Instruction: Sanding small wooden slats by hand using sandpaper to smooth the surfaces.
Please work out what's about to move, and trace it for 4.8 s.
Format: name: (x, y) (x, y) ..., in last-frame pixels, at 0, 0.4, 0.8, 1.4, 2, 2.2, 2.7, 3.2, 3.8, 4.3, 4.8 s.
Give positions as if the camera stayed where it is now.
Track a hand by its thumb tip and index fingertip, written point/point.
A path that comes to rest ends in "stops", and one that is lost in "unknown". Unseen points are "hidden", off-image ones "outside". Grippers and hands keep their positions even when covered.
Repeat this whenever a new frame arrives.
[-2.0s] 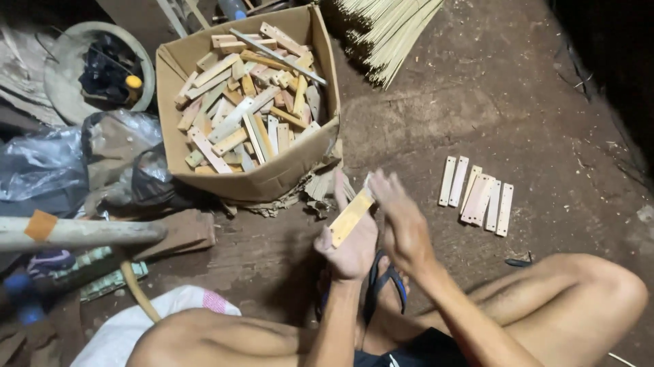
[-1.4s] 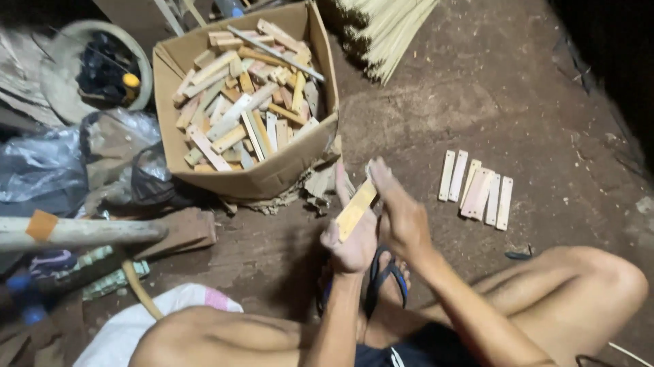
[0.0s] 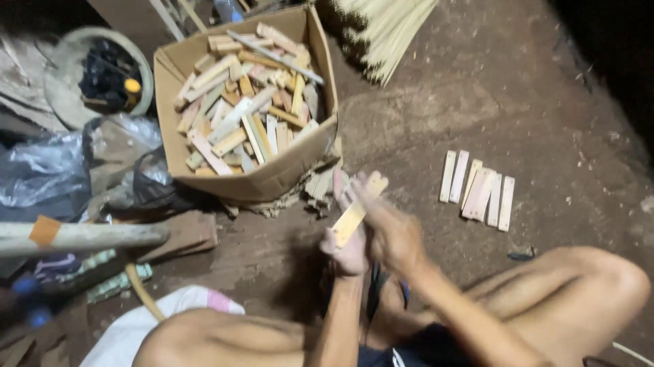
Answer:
yellowish wooden slat: (356, 211) (357, 211) (354, 201) (354, 202) (355, 206) (354, 207) (360, 207) (386, 218) (367, 213) (357, 213) (354, 216)
small folded sandpaper piece: (354, 191) (358, 176) (333, 224) (331, 217) (344, 203) (338, 202) (376, 167) (395, 206) (406, 186) (334, 230) (339, 206)
left hand: (326, 227)/(334, 171) (343, 232)/(338, 166) (333, 217)/(327, 169) (332, 231)/(338, 160) (329, 232)/(336, 164) (336, 234)/(337, 170) (345, 242)/(335, 169) (419, 275)/(366, 163) (391, 278)/(339, 161) (364, 285)/(341, 159) (357, 244)/(327, 164)
right hand: (371, 224)/(349, 195) (360, 252)/(336, 227) (357, 263)/(326, 234) (358, 236)/(342, 211) (375, 222)/(350, 193) (370, 221)/(343, 196) (399, 202)/(375, 169) (377, 206)/(369, 205) (408, 197)/(404, 170) (378, 235)/(343, 213) (377, 231)/(347, 213)

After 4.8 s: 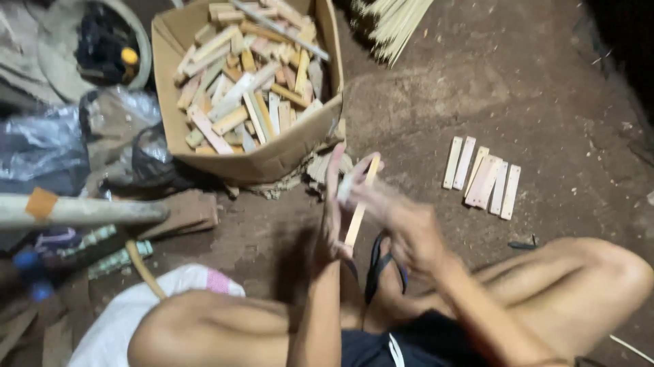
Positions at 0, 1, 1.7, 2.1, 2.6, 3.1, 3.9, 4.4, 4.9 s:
yellowish wooden slat: (362, 202) (364, 201) (357, 202) (355, 200) (355, 199) (359, 203) (352, 209) (354, 201) (351, 179)
small folded sandpaper piece: (346, 191) (356, 174) (337, 205) (341, 198) (331, 210) (356, 155) (344, 170) (325, 220) (411, 154)
left hand: (364, 231)/(335, 146) (355, 253)/(345, 146) (347, 251)/(343, 148) (352, 272)/(348, 143) (337, 265)/(340, 146) (364, 256)/(343, 146) (333, 276)/(340, 146) (329, 269)/(340, 148) (315, 213)/(355, 149)
right hand: (385, 217)/(355, 198) (390, 216)/(364, 195) (385, 225)/(353, 198) (380, 227)/(354, 203) (371, 221)/(343, 202) (382, 190)/(356, 171) (383, 197)/(351, 182) (387, 227)/(337, 209) (414, 188)/(391, 160)

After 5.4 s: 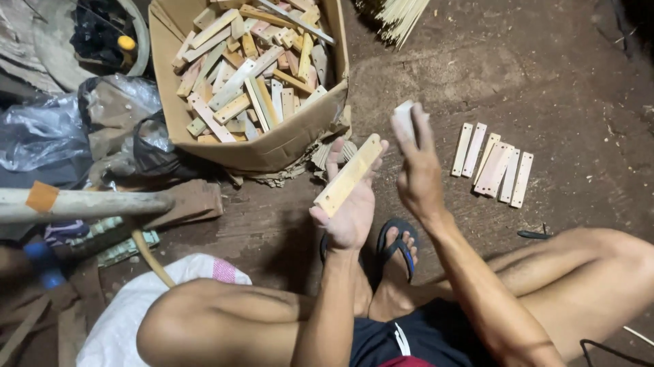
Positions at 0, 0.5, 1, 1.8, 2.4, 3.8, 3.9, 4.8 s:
yellowish wooden slat: (348, 175) (358, 178) (390, 180) (411, 166) (411, 170) (401, 153) (406, 158) (509, 154)
small folded sandpaper piece: (406, 118) (412, 138) (426, 133) (451, 124) (430, 117) hidden hidden hidden
left hand: (310, 227)/(340, 143) (344, 245)/(332, 134) (406, 252)/(357, 134) (392, 198)/(386, 204) (385, 196)/(402, 191) (406, 193)/(405, 179) (404, 199)/(407, 194) (483, 186)/(480, 175)
right hand: (408, 154)/(385, 128) (421, 163)/(413, 138) (384, 194)/(375, 195) (458, 111)/(445, 113) (455, 105)/(456, 84) (396, 189)/(400, 165) (401, 175)/(405, 168) (499, 175)/(492, 175)

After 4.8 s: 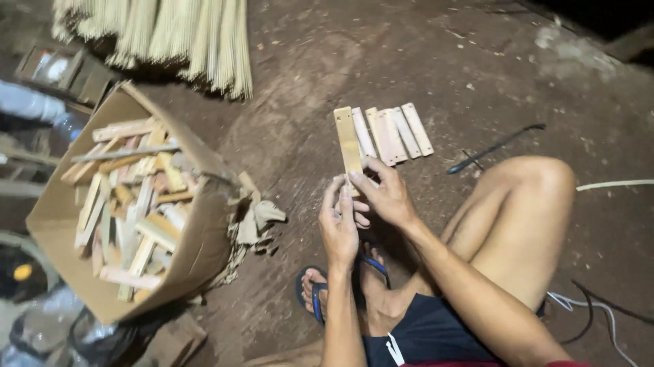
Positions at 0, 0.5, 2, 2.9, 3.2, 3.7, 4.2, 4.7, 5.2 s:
yellowish wooden slat: (349, 148) (399, 133) (417, 135) stops
small folded sandpaper piece: hidden hidden (129, 242) (152, 225) (212, 212) (267, 213) (238, 234) (216, 268) (207, 280)
pale pink wooden slat: (130, 278) (130, 278) hidden (48, 280) (204, 235) (264, 253) (239, 270) (209, 309) (218, 314)
left hand: (343, 193)/(343, 179) (365, 192)/(365, 184) (116, 258)/(105, 255) (25, 310)/(16, 307) (206, 269)/(200, 266) (240, 281)/(263, 244) outside/(183, 275) outside/(172, 271) outside/(187, 267)
right hand: (352, 172)/(351, 173) (398, 139)/(404, 144) (134, 246)/(118, 231) (152, 227)/(144, 214) (192, 226)/(198, 190) (237, 229)/(245, 194) (207, 249)/(211, 215) (207, 265)/(199, 244) (214, 286)/(199, 282)

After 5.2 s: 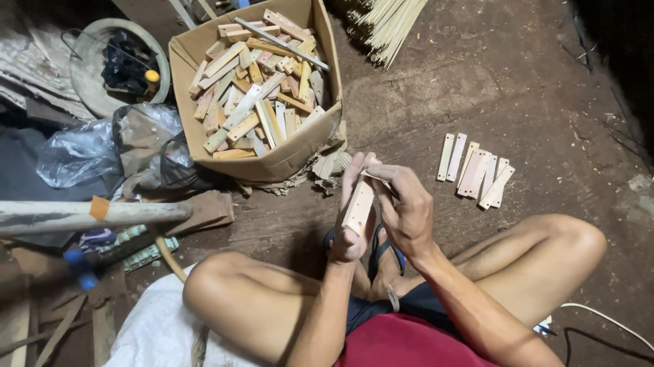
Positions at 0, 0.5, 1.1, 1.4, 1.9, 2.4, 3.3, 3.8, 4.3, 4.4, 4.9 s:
small folded sandpaper piece: (374, 176) (354, 169) (340, 189) (340, 187) (370, 152) (344, 187) (381, 170) (363, 169) (374, 180) (374, 176) (343, 193)
pale pink wooden slat: (359, 204) (355, 184) (352, 186) (351, 185) (359, 196) (358, 186) (364, 184) (360, 182) (366, 186) (367, 182) (363, 177)
left hand: (349, 246)/(359, 158) (337, 228)/(334, 155) (334, 237)/(331, 153) (337, 211)/(329, 148) (334, 245)/(336, 144) (332, 226)/(339, 142) (335, 233)/(341, 135) (327, 238)/(340, 132) (330, 244)/(345, 134) (331, 245)/(343, 131) (341, 219)/(341, 134)
right hand: (374, 183)/(369, 174) (378, 200)/(353, 175) (382, 212)/(344, 186) (379, 214)/(342, 185) (393, 189)/(360, 154) (382, 211)/(349, 181) (388, 183)/(395, 144) (372, 201)/(363, 158) (372, 204)/(373, 176) (377, 198)/(376, 171) (369, 201)/(355, 190)

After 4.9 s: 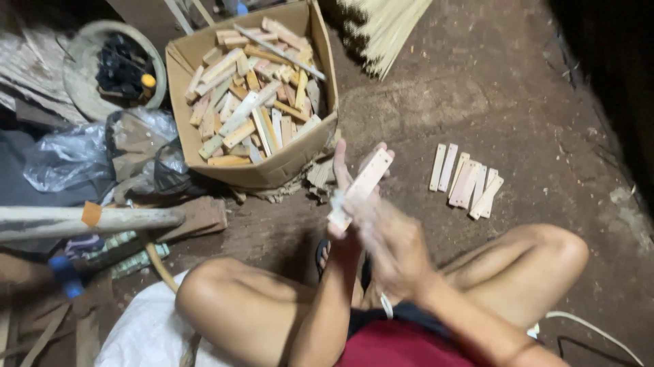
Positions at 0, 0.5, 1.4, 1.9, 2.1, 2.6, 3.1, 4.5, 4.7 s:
small folded sandpaper piece: (342, 204) (371, 153) (371, 150) (357, 171) (323, 221) (370, 151) (351, 169) (359, 157) (385, 130)
pale pink wooden slat: (361, 189) (358, 198) (351, 198) (352, 195) (353, 186) (357, 199) (355, 187) (361, 172) (357, 182)
left hand: (341, 230)/(340, 145) (326, 245)/(334, 145) (329, 248)/(338, 152) (331, 211)/(335, 141) (330, 193)/(335, 141) (336, 241)/(336, 145) (330, 209)/(337, 141) (325, 224)/(344, 126) (323, 233)/(345, 121)
right hand: (368, 213)/(354, 201) (377, 189)/(364, 177) (377, 185)/(368, 176) (371, 203)/(356, 188) (357, 227)/(338, 209) (377, 190)/(369, 183) (364, 201)/(367, 204) (377, 190)/(361, 168) (383, 185)/(365, 161)

